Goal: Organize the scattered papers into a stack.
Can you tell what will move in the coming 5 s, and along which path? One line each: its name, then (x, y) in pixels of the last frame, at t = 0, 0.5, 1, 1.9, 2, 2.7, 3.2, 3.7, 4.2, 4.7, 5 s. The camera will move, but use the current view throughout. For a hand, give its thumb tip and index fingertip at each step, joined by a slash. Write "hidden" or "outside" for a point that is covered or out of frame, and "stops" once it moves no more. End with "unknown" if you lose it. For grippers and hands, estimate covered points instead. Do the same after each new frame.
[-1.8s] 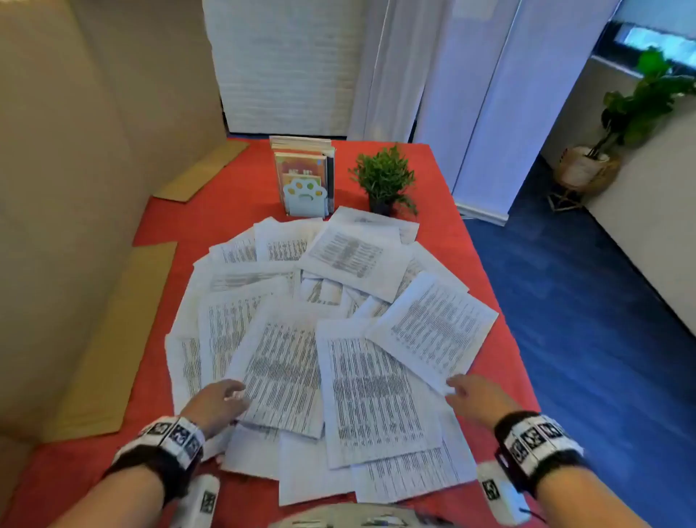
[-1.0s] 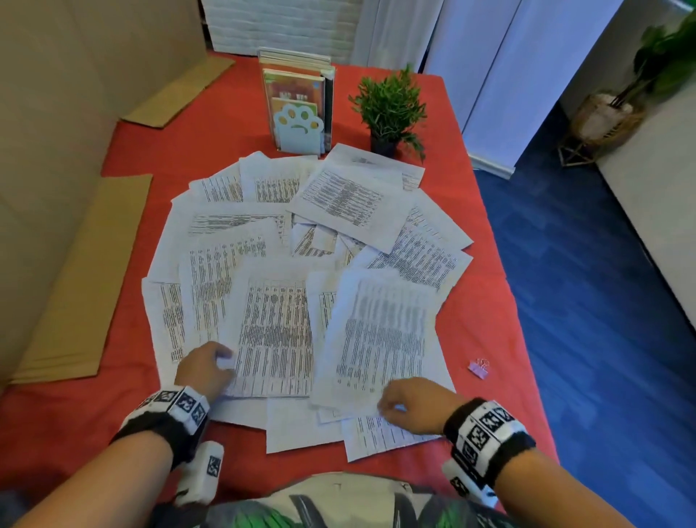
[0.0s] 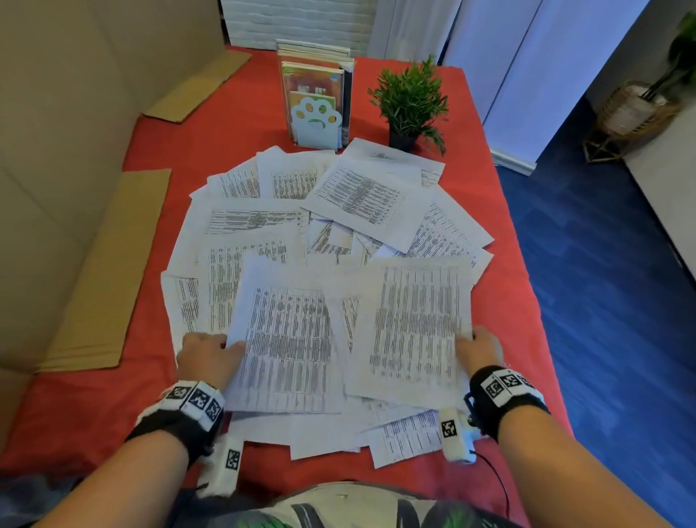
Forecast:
stack of printed papers: (286, 337) (268, 317) (280, 330) (274, 335) (273, 334) (271, 344) (255, 345) (232, 333) (260, 324) (255, 271) (319, 337)
printed paper sheet: (413, 330) (375, 334) (411, 341) (391, 357) (389, 353) (365, 347) (372, 363) (397, 353) (364, 352) (375, 326) hidden
left hand: (242, 341)/(229, 364) (231, 331)/(224, 340) (233, 354)/(234, 356) (239, 363)/(229, 366) (244, 365)/(234, 358) (262, 372)/(239, 324) (216, 370)/(210, 358) (176, 369)/(184, 351) (211, 333)/(210, 342) (216, 298)/(214, 287) (288, 353)/(268, 325)
right hand: (465, 338)/(462, 340) (415, 340)/(424, 329) (452, 349)/(450, 353) (434, 368)/(431, 350) (428, 365)/(425, 350) (413, 322)/(420, 305) (413, 361)/(413, 356) (454, 348)/(449, 349) (413, 359)/(404, 348) (410, 336)/(399, 327) (380, 334)/(371, 337)

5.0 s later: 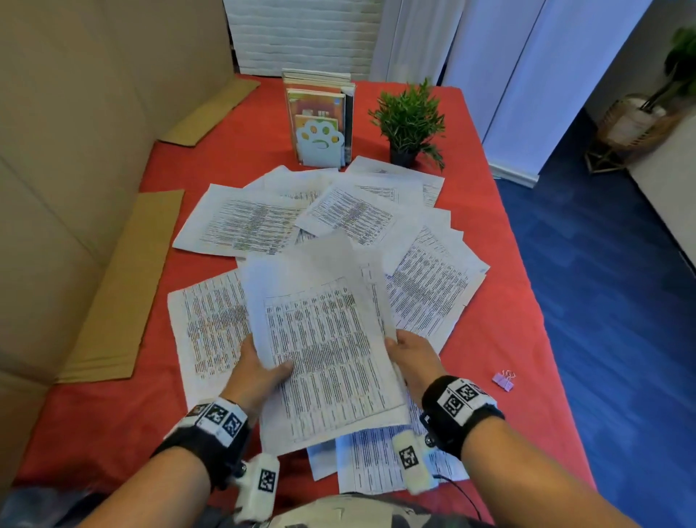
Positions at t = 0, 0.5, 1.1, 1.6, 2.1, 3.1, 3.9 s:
stack of printed papers: (323, 346) (321, 363) (310, 361) (243, 371) (277, 409) (305, 243) (331, 317)
left hand: (293, 361)/(274, 335) (295, 372)/(291, 369) (270, 381)/(268, 364) (196, 393)/(202, 380) (227, 397)/(218, 373) (278, 306)/(267, 281) (284, 317)/(265, 291)
right hand: (383, 342)/(374, 346) (427, 367)/(417, 354) (412, 359)/(403, 336) (375, 364)/(358, 336) (350, 372)/(331, 352) (365, 302)/(364, 276) (361, 332)/(364, 297)

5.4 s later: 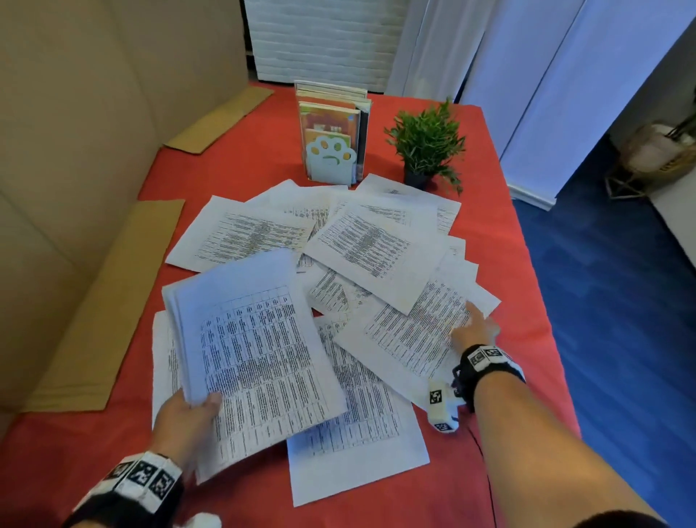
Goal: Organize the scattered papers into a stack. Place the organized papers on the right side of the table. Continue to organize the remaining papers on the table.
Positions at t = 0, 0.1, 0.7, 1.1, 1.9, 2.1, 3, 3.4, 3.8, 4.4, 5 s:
stack of printed papers: (256, 357) (249, 359) (260, 353) (376, 325) (494, 320) stops
second stack of printed papers: hidden hidden hidden hidden hidden hidden (220, 407) (255, 421) (306, 357) (356, 346) (349, 340)
printed paper sheet: (166, 359) (166, 359) (166, 359) (166, 359) (190, 400) (178, 385) hidden hidden hidden hidden hidden
left hand: (217, 393)/(213, 396) (213, 394)/(210, 394) (221, 391)/(216, 396) (326, 352)/(302, 324) (279, 381)/(257, 355) (221, 390)/(196, 364) (173, 380)/(184, 352) (210, 382)/(214, 356) (233, 373)/(220, 337) (253, 337)/(249, 313) (263, 368)/(265, 362)
right hand: (465, 332)/(468, 304) (452, 332)/(445, 302) (371, 334)/(371, 305) (442, 352)/(438, 338) (486, 349)/(479, 323) (415, 360)/(408, 350) (338, 363)/(324, 330) (336, 349)/(326, 317) (319, 384)/(313, 380) (409, 372)/(413, 352) (400, 364)/(400, 376)

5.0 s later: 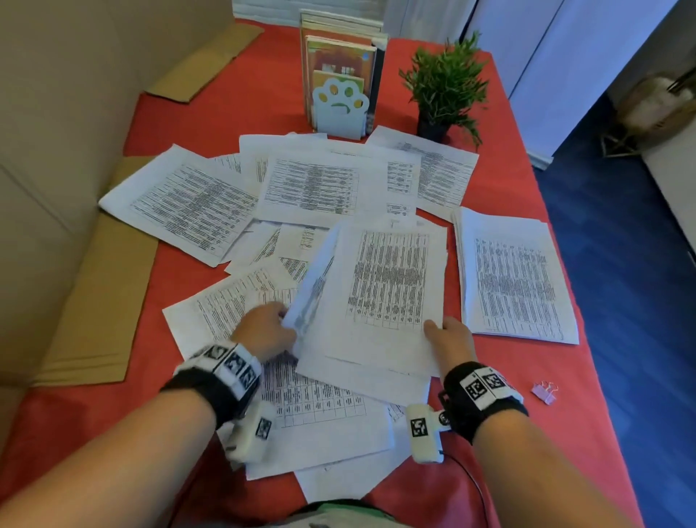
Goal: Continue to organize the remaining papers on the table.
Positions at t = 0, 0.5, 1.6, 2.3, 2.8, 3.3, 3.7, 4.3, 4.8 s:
second stack of printed papers: (378, 299) (354, 342) (360, 353) (361, 312) (356, 305) (341, 367) (304, 366) (249, 376) (263, 382)
left hand: (292, 331)/(292, 325) (252, 351)/(250, 337) (280, 377)/(262, 338) (222, 344)/(182, 327) (186, 353)/(187, 343) (261, 316)/(258, 327) (255, 335)/(245, 314) (182, 355)/(163, 340) (195, 356)/(184, 343)
right hand: (429, 322)/(431, 333) (421, 355)/(411, 326) (405, 343)/(401, 327) (397, 304)/(409, 282) (398, 299)/(399, 297) (389, 330)/(395, 305) (402, 319)/(395, 289) (394, 269)/(408, 251) (404, 350)/(420, 312)

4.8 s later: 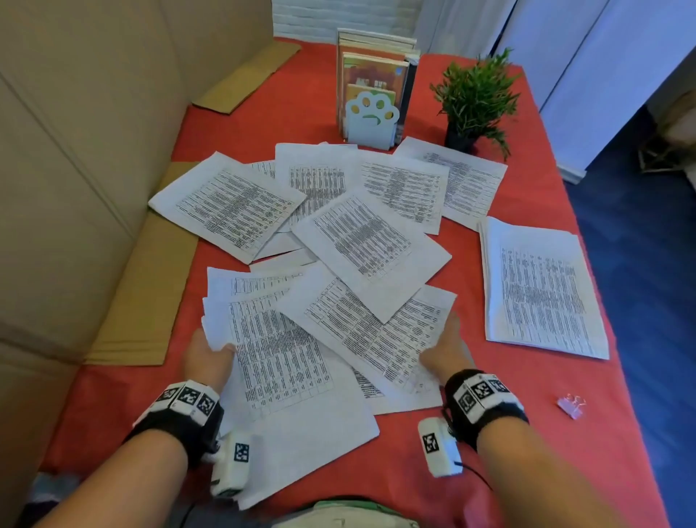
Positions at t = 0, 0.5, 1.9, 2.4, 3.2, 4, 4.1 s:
second stack of printed papers: (288, 376) (335, 391) (345, 337) (354, 345) (379, 330) (362, 367) (371, 361)
left hand: (227, 345)/(218, 334) (278, 343)/(267, 322) (283, 318)/(273, 317) (277, 338)/(267, 320) (242, 335)/(241, 320) (267, 343)/(279, 330) (264, 351)/(248, 328)
right hand: (426, 352)/(442, 316) (402, 326)/(393, 287) (397, 330)/(401, 312) (415, 345)/(406, 329) (432, 340)/(429, 323) (408, 327)/(405, 316) (419, 329)/(416, 315)

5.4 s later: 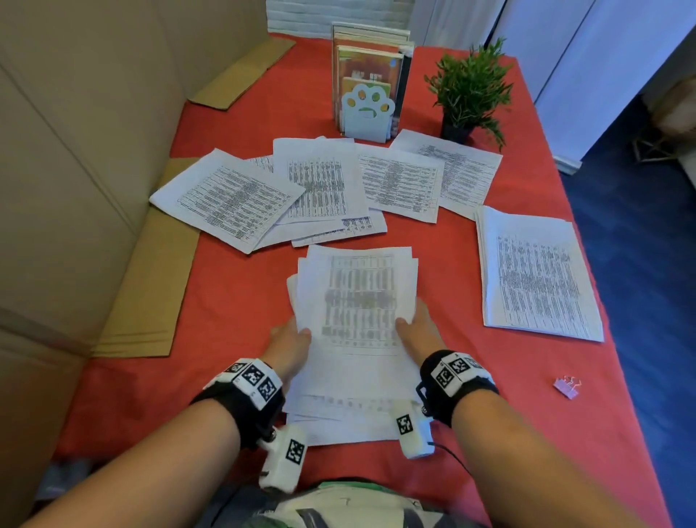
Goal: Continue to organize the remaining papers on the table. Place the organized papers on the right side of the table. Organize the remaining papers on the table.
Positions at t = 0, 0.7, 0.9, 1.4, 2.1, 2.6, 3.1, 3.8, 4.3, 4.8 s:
second stack of printed papers: (357, 329) (365, 257) (364, 273) (356, 267) (335, 237) (460, 233) (543, 273) (539, 269) stops
printed paper sheet: (227, 200) (227, 200) (227, 200) (227, 200) (227, 200) (227, 200) (227, 200) (227, 200) (235, 193) (264, 205)
printed paper sheet: (398, 183) (398, 183) (398, 183) (398, 183) (398, 183) (398, 183) (398, 183) (398, 183) (390, 162) (352, 188)
left hand: (304, 328)/(306, 320) (316, 272)/(289, 243) (328, 288)/(291, 250) (325, 291)/(321, 272) (308, 263)/(308, 267) (364, 287)/(345, 268) (324, 297)/(313, 280) (241, 243)/(223, 234) (252, 231)/(242, 221) (264, 238)/(255, 225)
right hand: (404, 321)/(414, 297) (416, 275)/(428, 229) (423, 292)/(430, 244) (391, 277)/(394, 265) (410, 263)/(464, 227) (498, 290)/(503, 281) (547, 325)/(540, 322) (408, 248)/(401, 229) (400, 222)/(401, 203) (348, 245)/(342, 235)

